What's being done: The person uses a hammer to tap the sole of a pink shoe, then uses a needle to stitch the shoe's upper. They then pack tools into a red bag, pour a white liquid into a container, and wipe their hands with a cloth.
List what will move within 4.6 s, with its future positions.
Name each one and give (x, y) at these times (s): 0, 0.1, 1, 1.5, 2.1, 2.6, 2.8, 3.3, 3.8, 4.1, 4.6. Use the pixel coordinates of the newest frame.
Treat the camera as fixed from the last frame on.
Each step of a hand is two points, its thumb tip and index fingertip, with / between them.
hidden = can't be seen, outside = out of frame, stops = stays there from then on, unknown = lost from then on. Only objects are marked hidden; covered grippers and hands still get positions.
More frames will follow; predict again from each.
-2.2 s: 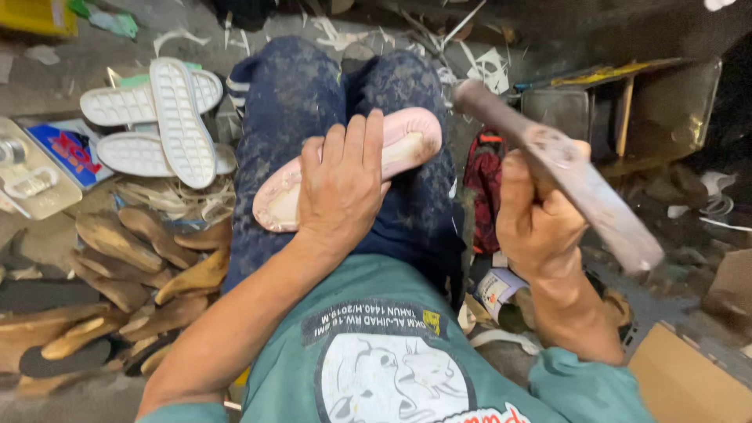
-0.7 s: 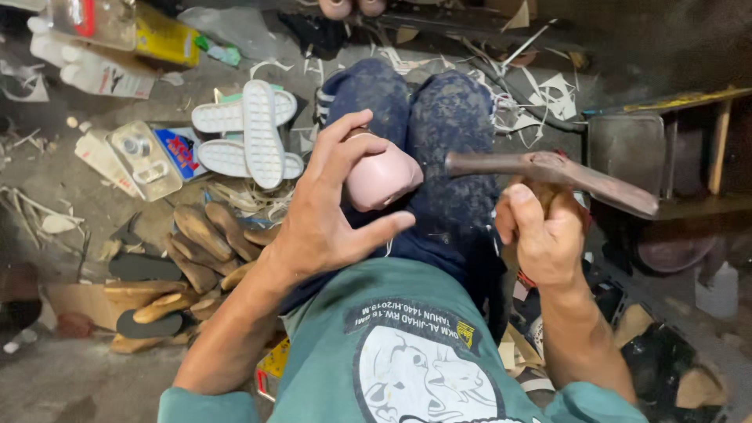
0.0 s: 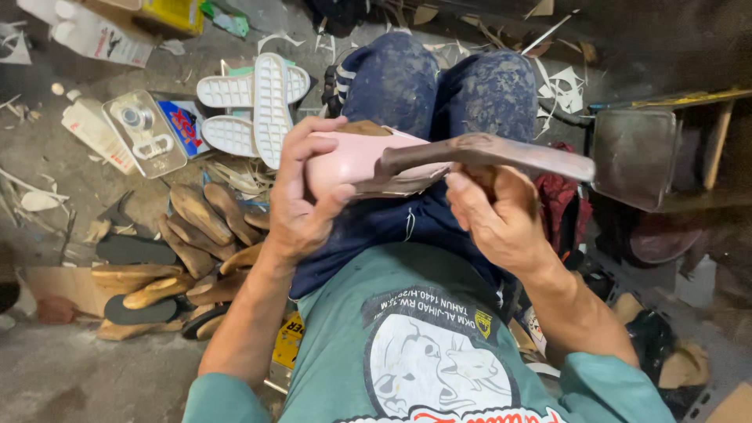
hammer: (484, 155) (608, 135) (632, 222) (647, 153) (625, 164) (582, 170) (610, 194) (651, 149) (687, 18) outside outside
pink shoe upper on wooden last: (370, 162) (394, 150) (459, 136) (462, 140) (468, 133) (469, 136) (468, 128) (466, 141) (443, 129) (485, 146) (562, 127)
left hand: (351, 197)/(331, 148) (328, 197)/(310, 153) (464, 182)/(485, 95) (465, 187)/(485, 101) (467, 178)/(485, 96) (472, 177)/(484, 96) (472, 173)/(483, 95) (484, 193)/(488, 100) (448, 123)/(450, 81) (459, 94)/outside outside
right hand: (466, 172)/(471, 219) (556, 160)/(545, 182) (608, 208)/(606, 219) (598, 155)/(575, 190) (572, 169)/(562, 173) (548, 182)/(549, 180) (571, 193)/(557, 208) (608, 146)/(602, 162) unknown

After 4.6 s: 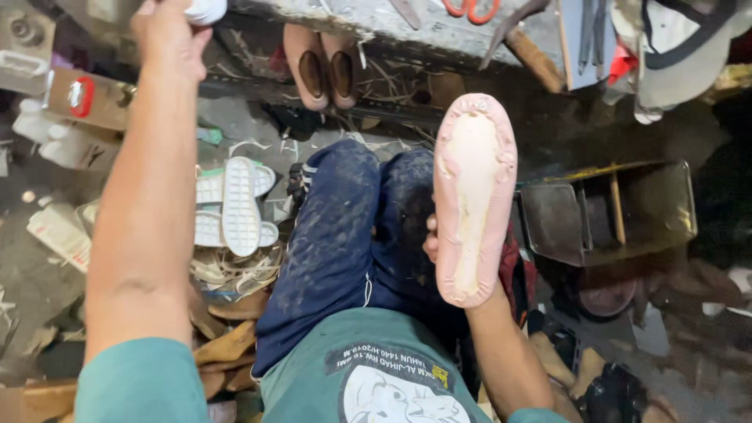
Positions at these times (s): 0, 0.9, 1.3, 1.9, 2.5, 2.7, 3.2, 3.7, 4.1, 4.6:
pink shoe upper on wooden last: (474, 200) (412, 221) (392, 226) (344, 212) (345, 209) (346, 212) (453, 199) (383, 161) (384, 137) (387, 146)
white rubber sole: (204, 11) (286, 195) (294, 186) (255, 170) (269, 183) (270, 187) (452, 258) (416, 153) (398, 125) (401, 117)
left hand: outside (227, 190)/(265, 148) (259, 188)/(270, 132) (318, 232)/(276, 138) (326, 225)/(280, 143) (324, 223)/(282, 151) (360, 185)/(397, 178) (363, 176)/(336, 144) (393, 159)/(351, 119) (403, 170)/(376, 122)
right hand: (483, 214)/(445, 206) (440, 241)/(397, 231) (425, 247)/(394, 234) (375, 262)/(390, 222) (375, 253)/(389, 214) (379, 255)/(389, 213) (412, 226)/(438, 192) (396, 212)/(411, 162) (433, 137)/(407, 101) (439, 126)/(408, 114)

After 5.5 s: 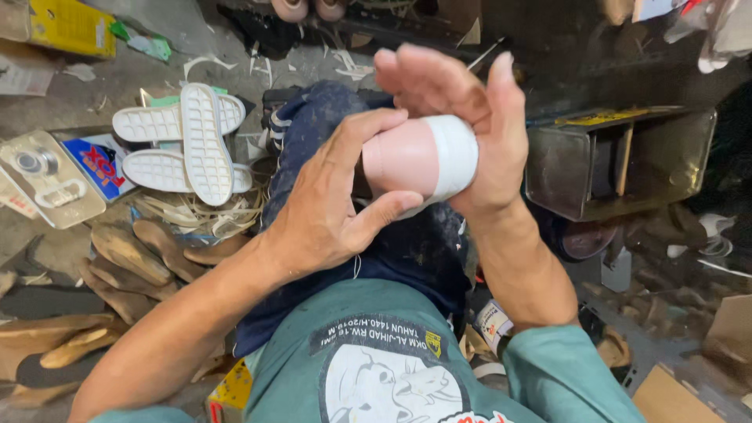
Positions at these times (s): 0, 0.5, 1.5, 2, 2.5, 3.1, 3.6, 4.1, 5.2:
pink shoe upper on wooden last: (399, 159) (400, 182) (306, 233) (402, 212) (386, 227) (387, 230) (387, 243) (387, 240) (382, 226)
white rubber sole: (454, 156) (441, 185) (330, 257) (421, 286) (402, 314) (402, 316) (395, 336) (393, 333) (386, 314)
left hand: (419, 202)/(401, 119) (412, 230)/(399, 156) (306, 296)/(265, 234) (353, 236)/(345, 173) (376, 311)/(374, 304) (390, 310)/(321, 255) (387, 324)/(323, 278) (391, 321)/(336, 283) (390, 319)/(348, 247)
right hand: (507, 62)/(405, 59) (464, 139)/(395, 139) (356, 260)/(339, 178) (444, 309)/(467, 251) (431, 317)/(446, 298) (430, 318)/(504, 237) (411, 332)/(496, 253) (410, 332)/(491, 247) unknown

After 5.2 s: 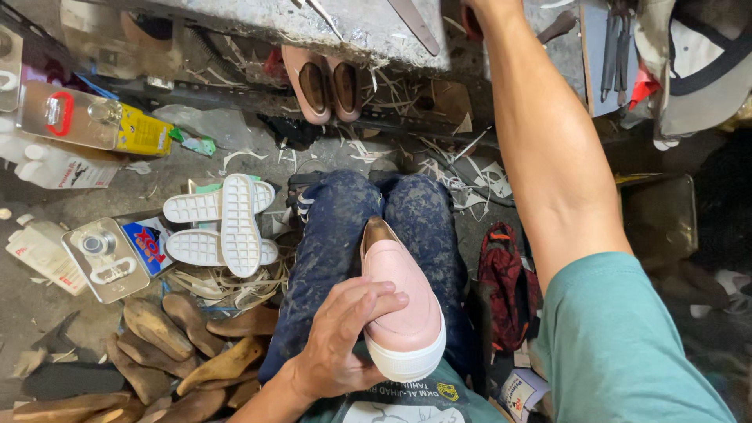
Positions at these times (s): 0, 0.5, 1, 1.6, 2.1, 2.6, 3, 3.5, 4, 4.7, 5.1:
pink shoe upper on wooden last: (399, 288) (388, 288) (416, 320) (413, 325) (400, 319) (381, 315) (364, 302) (350, 295) (342, 288) (336, 283) (333, 281)
white rubber sole: (407, 362) (398, 357) (424, 398) (420, 401) (408, 397) (393, 378) (379, 349) (364, 336) (355, 326) (346, 321) (344, 319)
thin yellowish stick tool: hidden hidden outside outside (483, 399) (454, 374) (423, 354) (420, 304) (414, 296) (416, 279) (432, 264)
left hand: (410, 369)/(375, 304) (404, 367)/(366, 302) (423, 390)/(395, 355) (424, 399)/(389, 351) (408, 397)/(367, 352) (381, 392)/(335, 345) (355, 386)/(331, 351) (331, 382)/(304, 344) (314, 369)/(285, 337) (304, 367)/(274, 334) (298, 364)/(271, 334)

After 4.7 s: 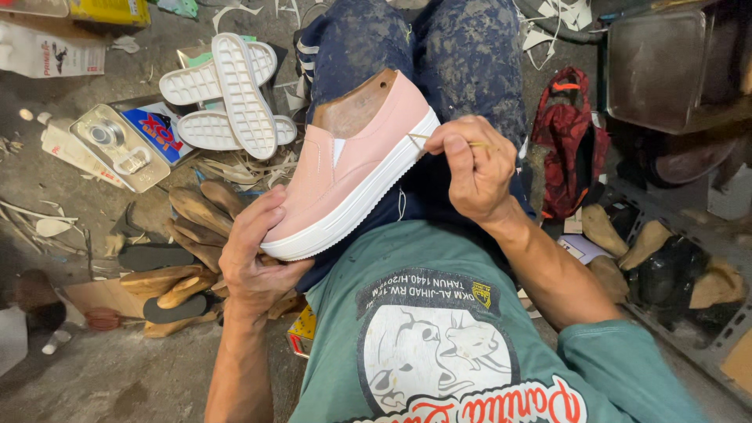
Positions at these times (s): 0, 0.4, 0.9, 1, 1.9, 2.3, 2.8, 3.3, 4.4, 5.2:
pink shoe upper on wooden last: (347, 155) (344, 153) (342, 147) (360, 146) (372, 257) (381, 255) (333, 252) (287, 253) (282, 245) (278, 238)
white rubber sole: (364, 200) (362, 198) (357, 186) (378, 194) (392, 322) (401, 322) (357, 322) (334, 279) (325, 260) (320, 249)
thin yellowish stick tool: (449, 140) (472, 118) (455, 102) (480, 112) (523, 186) (508, 360) (452, 345) (393, 264) (391, 221) (408, 160)
left hand: (321, 250)/(280, 218) (316, 247)/(277, 218) (304, 244)/(273, 210) (315, 236)/(269, 194) (410, 325)/(349, 232) (422, 314)/(357, 237) (378, 316)/(280, 256) (318, 325)/(208, 297) (315, 323)/(196, 303) (292, 326)/(182, 290)
right hand: (456, 138)/(429, 152) (480, 113)/(449, 133) (455, 104)/(428, 88) (493, 134)/(458, 109) (560, 252)/(541, 207) (505, 388)/(470, 336) (455, 366)/(420, 331) (396, 274)/(370, 267) (389, 226)/(369, 227) (405, 159)/(387, 171)

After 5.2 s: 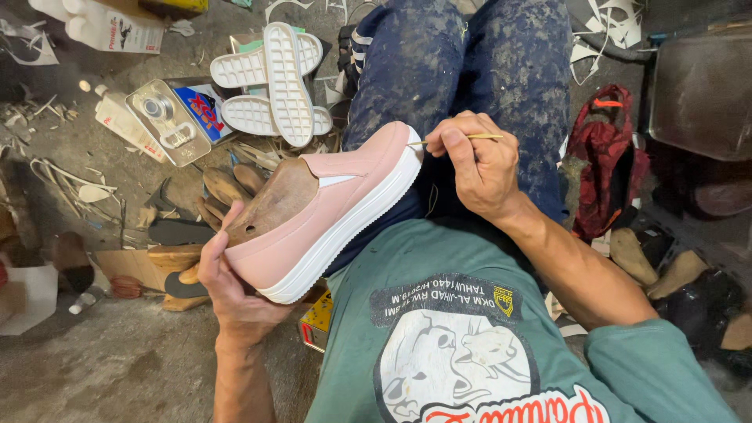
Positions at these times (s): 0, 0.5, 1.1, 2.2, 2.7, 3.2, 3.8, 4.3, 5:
pink shoe upper on wooden last: (317, 206) (312, 202) (314, 194) (413, 194) (431, 194) (435, 208) (384, 210) (344, 208) (220, 244)
white rubber sole: (355, 223) (347, 222) (343, 216) (449, 221) (460, 248) (424, 310) (441, 230) (430, 222) (243, 103)
thin yellowish stick tool: (456, 139) (452, 142) (447, 108) (520, 121) (535, 109) (502, 141) (473, 169) (465, 173) hidden
left hand: (321, 294)/(225, 241) (295, 279)/(209, 232) (288, 253)/(208, 203) (342, 229)/(361, 219) (331, 233)/(352, 175) (377, 160)/(413, 131) (305, 217)/(421, 203) (286, 251)/(345, 189) (196, 269)/(216, 215)
right hand: (454, 137)/(432, 150) (444, 139)/(424, 156) (447, 103)/(428, 127) (524, 188)/(531, 137) (509, 246)/(522, 134) (457, 271)/(454, 248) (476, 240)/(471, 189) (469, 259)/(463, 198) (280, 128)/(239, 76)

